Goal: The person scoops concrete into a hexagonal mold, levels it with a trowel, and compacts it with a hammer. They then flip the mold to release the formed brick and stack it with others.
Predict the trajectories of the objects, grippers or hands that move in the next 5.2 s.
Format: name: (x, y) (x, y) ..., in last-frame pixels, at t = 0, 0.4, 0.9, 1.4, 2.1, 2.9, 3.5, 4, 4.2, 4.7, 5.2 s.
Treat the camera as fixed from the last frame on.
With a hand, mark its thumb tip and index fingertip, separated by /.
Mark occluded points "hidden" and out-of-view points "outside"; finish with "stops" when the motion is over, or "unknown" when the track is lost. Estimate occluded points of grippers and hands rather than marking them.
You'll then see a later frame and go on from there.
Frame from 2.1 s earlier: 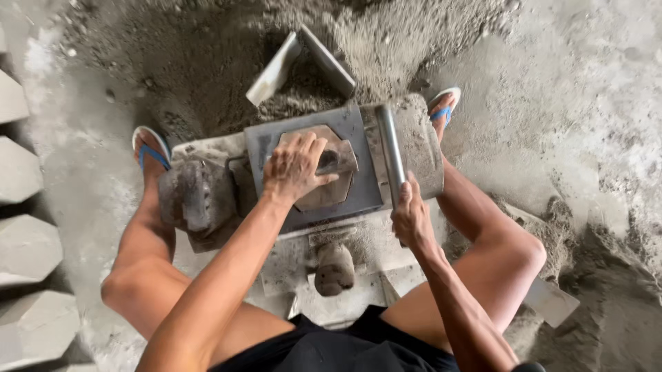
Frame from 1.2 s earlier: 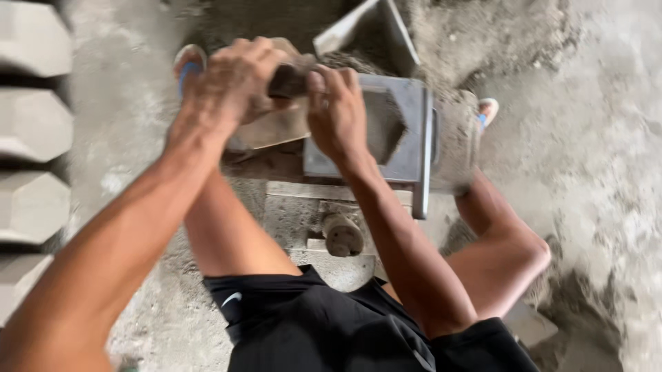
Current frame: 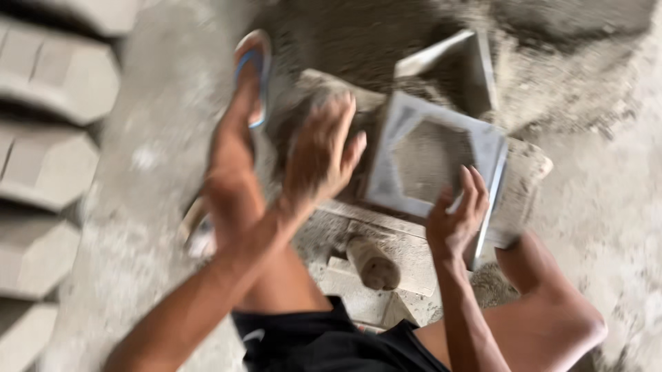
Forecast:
steel pipe hammer: (490, 202) (490, 202) (504, 196) (497, 205) stops
rectangular steel trowel: outside outside outside outside (449, 359) outside (540, 213) outside outside outside outside
left hand: (364, 137)/(353, 99) (444, 121)/(436, 83) (499, 211)/(497, 174) outside outside outside (466, 155)/(468, 135) (522, 162)/(543, 143) outside outside outside
right hand: (450, 190)/(464, 167) (444, 143)/(452, 110) (566, 187)/(565, 175) outside (440, 348)/(432, 342) outside (508, 226)/(530, 216) outside outside outside outside

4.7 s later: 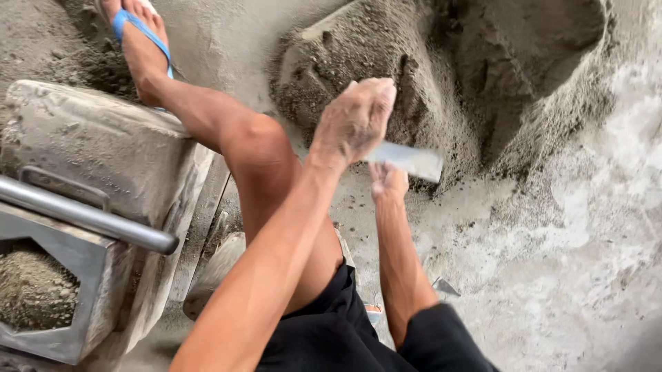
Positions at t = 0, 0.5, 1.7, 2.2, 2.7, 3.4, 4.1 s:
rectangular steel trowel: (401, 160) (409, 99) outside outside outside outside outside
left hand: (389, 93)/(397, 95) (275, 53)/(298, 29) outside outside outside outside outside
right hand: (387, 162)/(396, 163) (399, 117)/(414, 107) outside outside outside outside outside

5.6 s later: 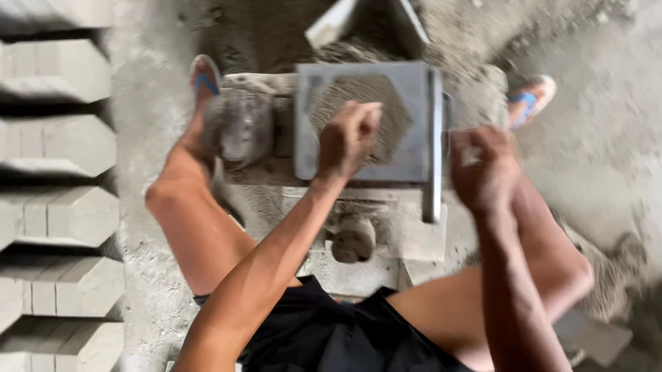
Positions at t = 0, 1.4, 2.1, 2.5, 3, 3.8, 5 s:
steel pipe hammer: (433, 145) (449, 140) (448, 143) (438, 137) (428, 137) (380, 133) (449, 168)
metal hexagonal press lid: (239, 127) (377, 122) (377, 122) (369, 121) (369, 121) (369, 121) (379, 122)
left hand: (377, 115)/(379, 109) (405, 132)/(402, 104) (403, 130)/(397, 107) (264, 133)/(260, 127) (276, 107)/(284, 100) (265, 164)/(259, 135) (414, 142)/(422, 93)
right hand: (456, 135)/(463, 139) (459, 164)/(453, 167) (459, 165)/(457, 165) (444, 165)/(459, 157) (439, 154)/(454, 148) (308, 152)/(306, 123) (467, 173)/(469, 163)

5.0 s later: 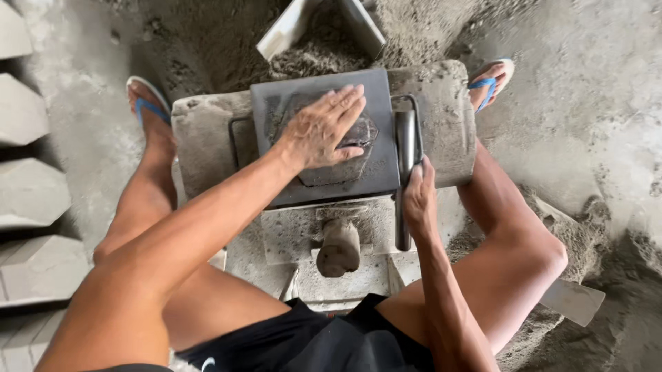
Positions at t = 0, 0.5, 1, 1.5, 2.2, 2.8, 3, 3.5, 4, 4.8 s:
steel pipe hammer: (405, 176) (375, 83) (339, 108) (362, 107) (333, 171) (337, 170) (353, 110) (343, 121) (337, 181) (343, 180)
metal hexagonal press lid: (329, 139) (319, 140) (314, 147) (320, 151) (323, 147) (319, 144) (326, 148) (320, 148) (321, 144) (318, 154)
left hand: (365, 158)/(364, 106) (325, 184)/(297, 104) (316, 202)/(274, 126) (316, 206)/(273, 129) (321, 203)/(277, 126) (318, 194)/(278, 122) (313, 184)/(280, 117) (311, 181)/(274, 117) (313, 183)/(277, 117) (316, 203)/(276, 124)
right hand: (424, 177)/(425, 164) (360, 136)/(371, 115) (309, 163)/(320, 173) (325, 147)/(339, 119) (320, 165)/(326, 185) (328, 155)/(330, 183) (334, 123)/(334, 141) (333, 149)/(321, 150) (326, 166)/(331, 189) (325, 183)/(339, 206)

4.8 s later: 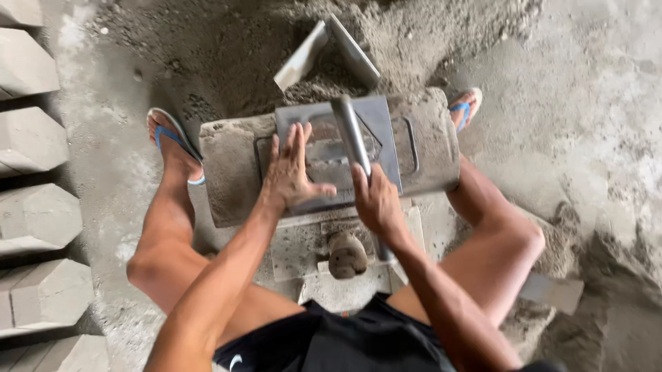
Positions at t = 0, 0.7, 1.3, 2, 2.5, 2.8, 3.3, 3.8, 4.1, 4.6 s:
steel pipe hammer: (360, 167) (461, 135) (457, 144) stops
square steel mold with hexagonal cavity: (337, 154) (337, 154) (339, 154) (338, 141) (362, 268) (352, 238) (341, 244) stops
metal hexagonal press lid: (334, 152) (341, 143) (341, 152) (338, 141) (362, 272) (362, 270) (362, 270) (363, 272) (363, 274) (261, 186)
left hand: (338, 187)/(305, 123) (451, 125)/(449, 115) (263, 132)/(266, 144) (262, 118)/(263, 135) (279, 240)/(284, 255) (291, 228)/(296, 241) (302, 228)/(304, 235) (375, 291)/(366, 263) (373, 292)/(366, 265) (280, 191)/(257, 181)
right hand: (349, 166)/(358, 188) (454, 136)/(467, 140) (407, 120)/(407, 107) (396, 103)/(391, 102) (425, 217)/(419, 216) (404, 211)/(397, 214) (406, 226)/(402, 217) (381, 285)/(373, 263) (379, 285)/(374, 267) (278, 183)/(271, 176)

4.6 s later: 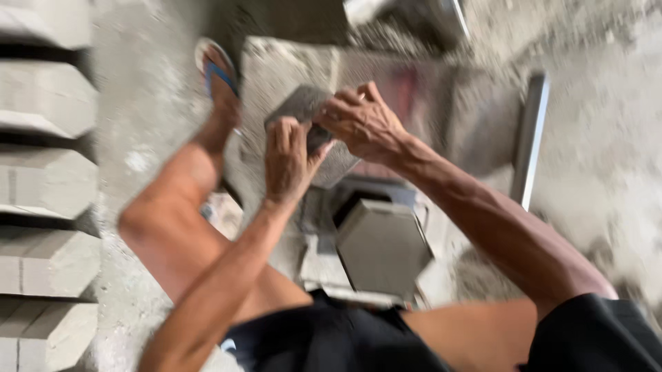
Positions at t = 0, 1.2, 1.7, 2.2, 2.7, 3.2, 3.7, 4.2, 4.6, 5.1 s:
metal hexagonal press lid: (312, 134) (282, 118) (282, 118) hidden hidden hidden hidden hidden hidden hidden
hexagonal concrete brick: (383, 248) (389, 257) (398, 186) hidden hidden hidden hidden hidden outside outside
left hand: (335, 146)/(311, 127) (332, 206)/(365, 211) (309, 125)/(348, 128) unknown
right hand: (335, 136)/(330, 126) (458, 231)/(430, 221) (465, 154)/(432, 158) unknown

